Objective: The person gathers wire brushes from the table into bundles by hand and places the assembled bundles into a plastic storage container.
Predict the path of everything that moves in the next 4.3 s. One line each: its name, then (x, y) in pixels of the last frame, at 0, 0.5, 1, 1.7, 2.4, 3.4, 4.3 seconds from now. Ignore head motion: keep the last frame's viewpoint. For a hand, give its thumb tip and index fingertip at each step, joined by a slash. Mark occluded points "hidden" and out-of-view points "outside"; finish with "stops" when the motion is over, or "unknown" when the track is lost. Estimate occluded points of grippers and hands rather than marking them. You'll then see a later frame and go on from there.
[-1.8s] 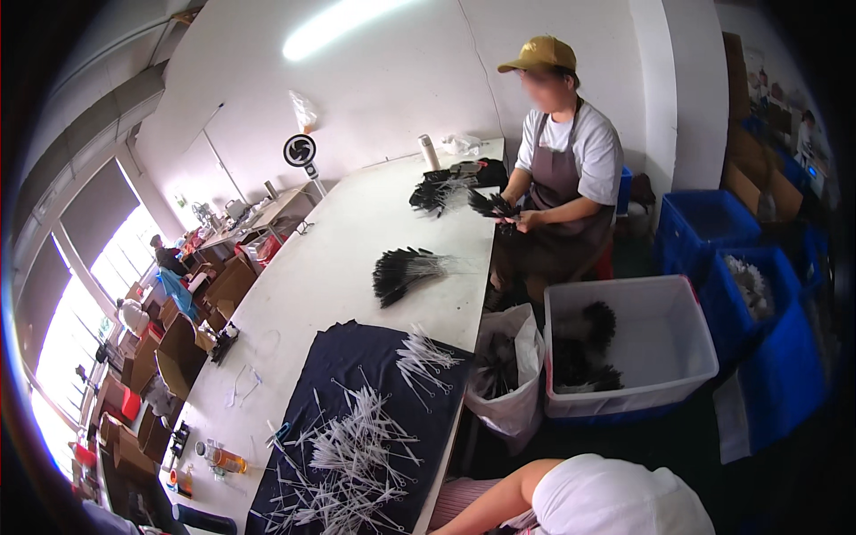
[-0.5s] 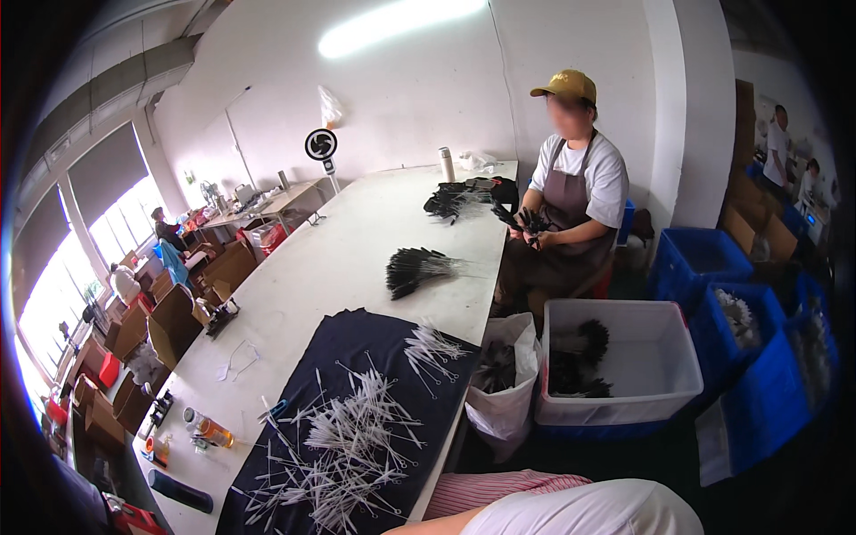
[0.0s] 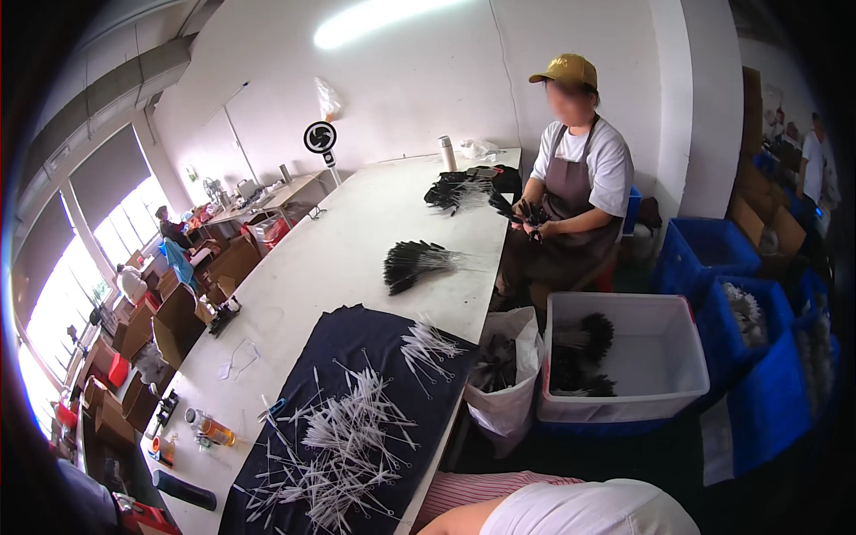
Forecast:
left hand: (417, 494)/(417, 482) outside outside outside/(362, 532) outside outside outside
right hand: outside outside outside/(332, 529) (320, 492)/(296, 490) outside outside outside

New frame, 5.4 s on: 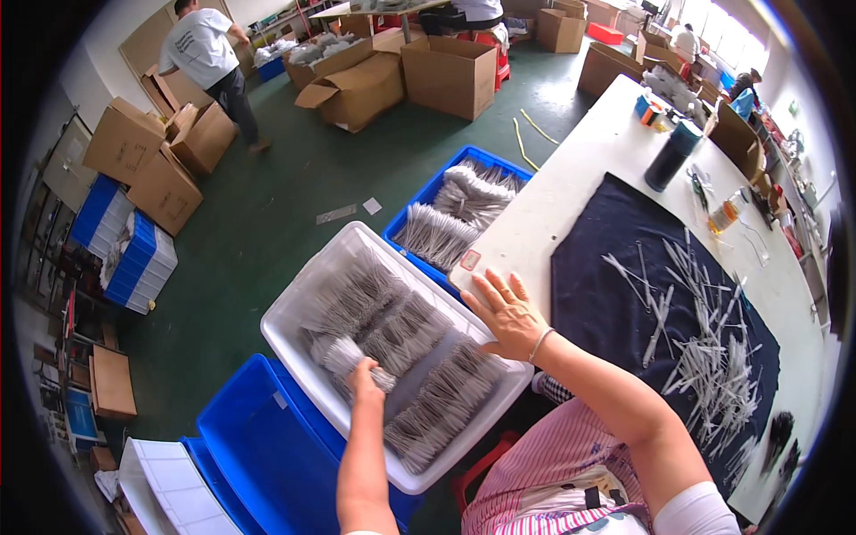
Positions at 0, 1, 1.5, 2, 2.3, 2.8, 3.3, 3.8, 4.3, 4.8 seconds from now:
large bundle of white wire brushes: (352, 364) (335, 321) hidden hidden hidden hidden hidden hidden hidden hidden
small bundle of white wire brushes: hidden hidden hidden hidden hidden hidden (616, 284) (616, 284) (605, 275) (588, 269)
left hand: (372, 360)/(368, 362) (406, 310)/(372, 321) (658, 346)/(629, 330) (644, 371)/(616, 345) (661, 380)/(640, 346) (686, 373)/(676, 336) (676, 399)/(678, 374) (611, 363)/(610, 353) (598, 270)/(601, 259) (579, 271)/(589, 272)
right hand: (484, 347)/(467, 292) (475, 332)/(455, 302) unknown

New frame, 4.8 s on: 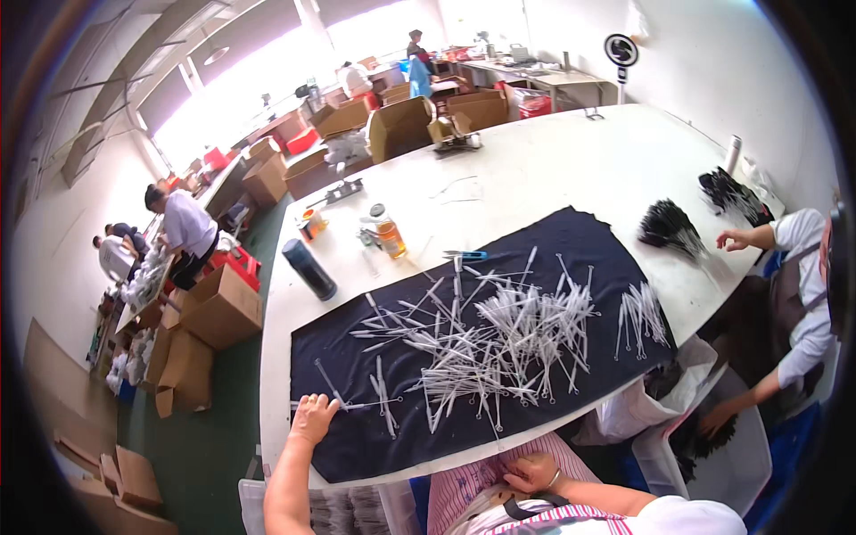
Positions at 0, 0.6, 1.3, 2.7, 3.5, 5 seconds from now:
small bundle of white wire brushes: (334, 400) (369, 392) (391, 390) (389, 406) (471, 363) (460, 451)
left hand: (329, 408)/(336, 401) (364, 382)/(351, 389) (397, 400)/(393, 398) (394, 390)/(405, 401) (476, 405)/(463, 398) (473, 438)/(476, 434)
right hand: (508, 477)/(513, 469) (511, 477)/(517, 466) (514, 475)/(519, 465) (461, 440)/(462, 434) (464, 390)/(465, 370) (595, 415)/(595, 410)

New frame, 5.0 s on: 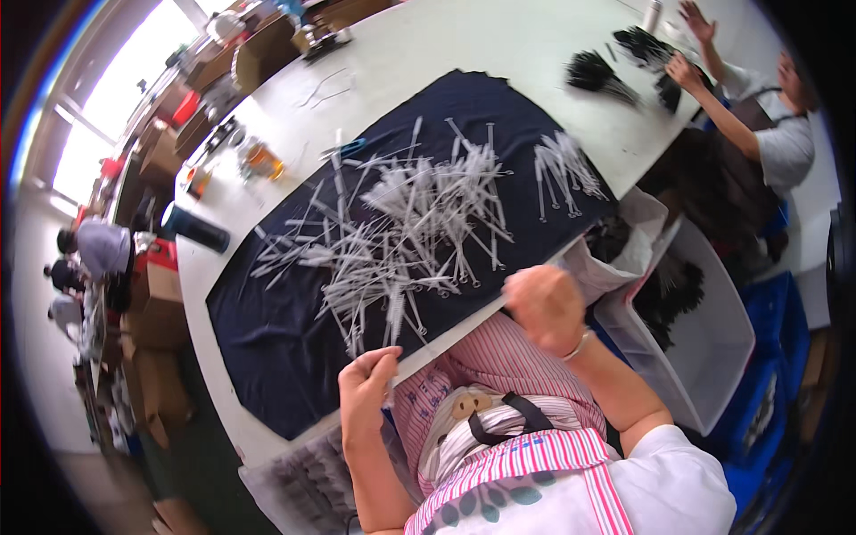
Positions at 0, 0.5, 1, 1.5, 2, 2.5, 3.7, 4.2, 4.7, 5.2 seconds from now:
small bundle of white wire brushes: (384, 374) (355, 397) (361, 390) (370, 353) (391, 394) (392, 388) (323, 353) (259, 370) (331, 361) (311, 322)
left hand: (389, 356)/(394, 350) (367, 382)/(375, 376) (364, 370)/(372, 364) (375, 344)/(379, 341) (385, 374)/(397, 371) (391, 377)/(402, 374) (321, 347)/(322, 329) (255, 351)/(253, 337) (341, 341)/(338, 320) (323, 308)/(319, 280)
right hand: (520, 296)/(516, 290) (376, 326)/(361, 320) (350, 344)/(350, 351) (359, 341)/(373, 341) (416, 388)/(397, 386) (410, 400)/(393, 387) (385, 298)/(383, 272) (362, 273)/(364, 260) (332, 287)/(333, 281) (327, 311)/(335, 313)

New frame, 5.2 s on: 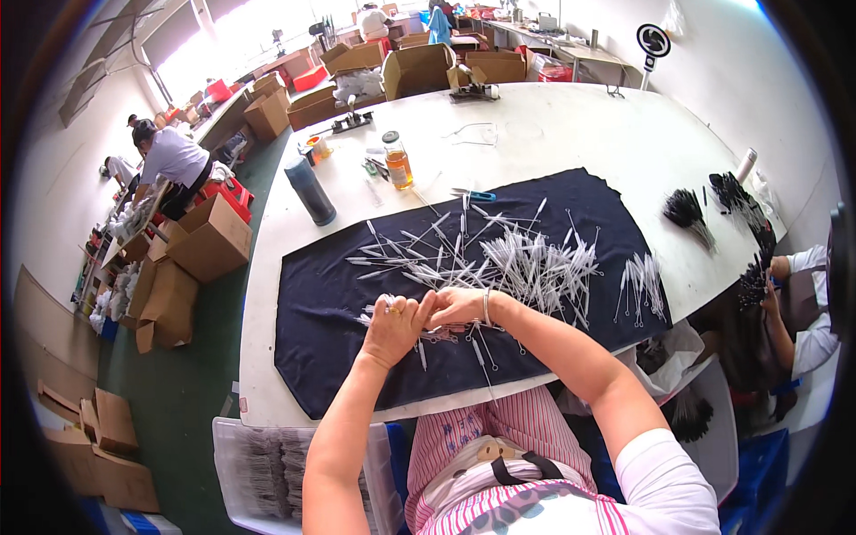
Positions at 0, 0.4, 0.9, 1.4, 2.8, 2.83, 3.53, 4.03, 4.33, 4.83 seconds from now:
small bundle of white wire brushes: (401, 325) (357, 294) (362, 328) (388, 360) (448, 375) (449, 377) (494, 405) (477, 395) stops
left hand: (416, 318)/(428, 294) (360, 295)/(360, 283) (335, 308)/(352, 298) (351, 348)/(380, 330) (448, 352)/(461, 356) (448, 354)/(462, 358) (501, 384)/(512, 391) (478, 365)/(482, 366) (503, 381)/(510, 378) (509, 398)/(505, 389)
right hand: (424, 322)/(426, 327) (451, 283)/(459, 293) (414, 339)/(406, 322) (429, 371)/(421, 362) (439, 338)/(444, 336) (442, 339)/(447, 339) (517, 323)/(520, 335) (507, 426)/(507, 413) (521, 334)/(507, 353) (476, 370)/(471, 372)

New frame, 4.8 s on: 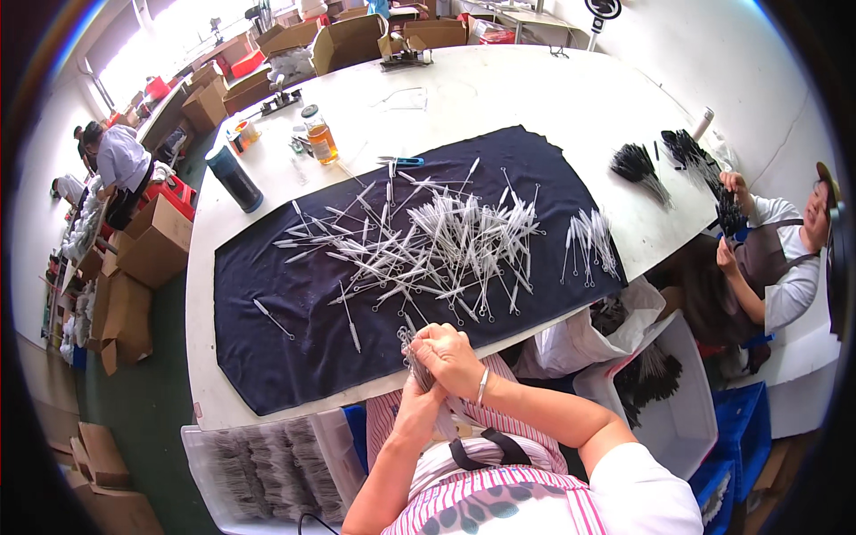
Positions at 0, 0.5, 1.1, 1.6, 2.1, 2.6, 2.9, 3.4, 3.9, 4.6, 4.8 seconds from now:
small bundle of white wire brushes: (424, 374) (328, 409) (350, 403) (366, 385) (420, 312) (361, 319) (356, 343) (360, 352) (364, 359) (372, 375) (371, 376)
left hand: (452, 373)/(447, 364) (326, 385)/(336, 380) (351, 379)/(357, 375) (368, 359)/(376, 354) (396, 266)/(432, 274) (377, 307)/(369, 297) (373, 338)/(364, 328) (359, 345)/(343, 327) (379, 345)/(371, 344) (390, 358)/(380, 360) (391, 361)/(377, 362)
right hand: (413, 346)/(409, 349) (458, 205)/(456, 207) (419, 230)/(433, 208) (430, 204)/(435, 195) (422, 293)/(413, 279) (460, 348)/(451, 310) (376, 367)/(368, 311) (304, 371)/(312, 347) (325, 246)/(330, 232) (330, 176)/(335, 179) (352, 203)/(365, 199)

